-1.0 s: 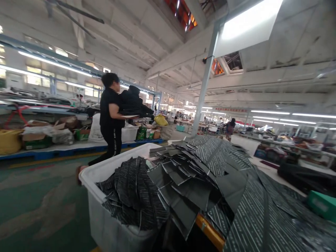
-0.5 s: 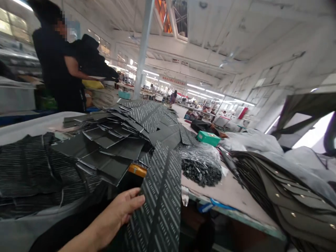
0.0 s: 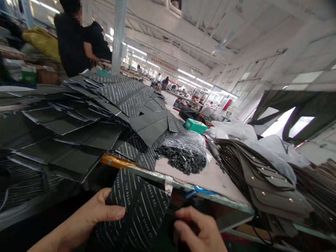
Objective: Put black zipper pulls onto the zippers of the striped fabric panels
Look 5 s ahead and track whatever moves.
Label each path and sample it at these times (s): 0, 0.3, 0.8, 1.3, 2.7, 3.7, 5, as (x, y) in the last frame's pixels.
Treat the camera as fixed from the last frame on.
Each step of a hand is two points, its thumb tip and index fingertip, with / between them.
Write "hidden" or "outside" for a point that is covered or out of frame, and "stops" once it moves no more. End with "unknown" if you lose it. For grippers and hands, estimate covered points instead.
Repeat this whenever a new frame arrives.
black striped fabric panel with zipper: (135, 213) (144, 217) (143, 217) (142, 216) (161, 233) (156, 219) (158, 210)
black zipper pull: hidden hidden hidden (175, 186) (169, 193) stops
left hand: (128, 211)/(133, 204) (137, 226)/(139, 225) unknown
right hand: (174, 219)/(172, 217) (172, 168)/(172, 163) (158, 157)/(156, 160) (177, 190)/(175, 184) (170, 225)/(170, 217) (173, 219)/(174, 217) (173, 197)/(173, 216)

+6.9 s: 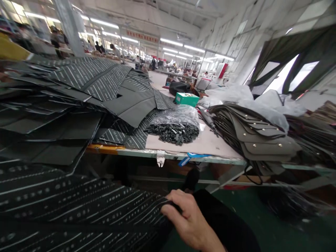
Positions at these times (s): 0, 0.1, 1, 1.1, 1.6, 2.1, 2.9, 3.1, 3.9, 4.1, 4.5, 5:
black striped fabric panel with zipper: (79, 213) (104, 224) (136, 185) (146, 191) (141, 184) (148, 205) (147, 211) (147, 210) (158, 195) (151, 196) (154, 190) (150, 184)
right hand: (164, 207)/(166, 216) (176, 207)/(183, 217) unknown

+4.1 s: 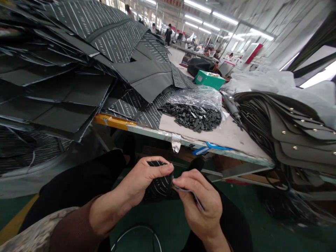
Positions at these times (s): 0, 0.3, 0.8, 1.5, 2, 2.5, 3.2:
black striped fabric panel with zipper: (164, 183) (168, 177) (163, 170) (162, 169) (162, 167) (163, 166) (172, 166)
left hand: (177, 168)/(172, 172) (176, 168)/(175, 168) (173, 155)/(170, 168) (175, 153)/(173, 165) (175, 153)/(175, 164) (176, 151)/(174, 162) (175, 148)/(173, 152)
right hand: (179, 186)/(172, 184) (176, 178)/(177, 175) (180, 158)/(179, 168) (178, 155)/(179, 167) (178, 155)/(179, 167) (178, 154)/(179, 164) (179, 161)/(177, 160)

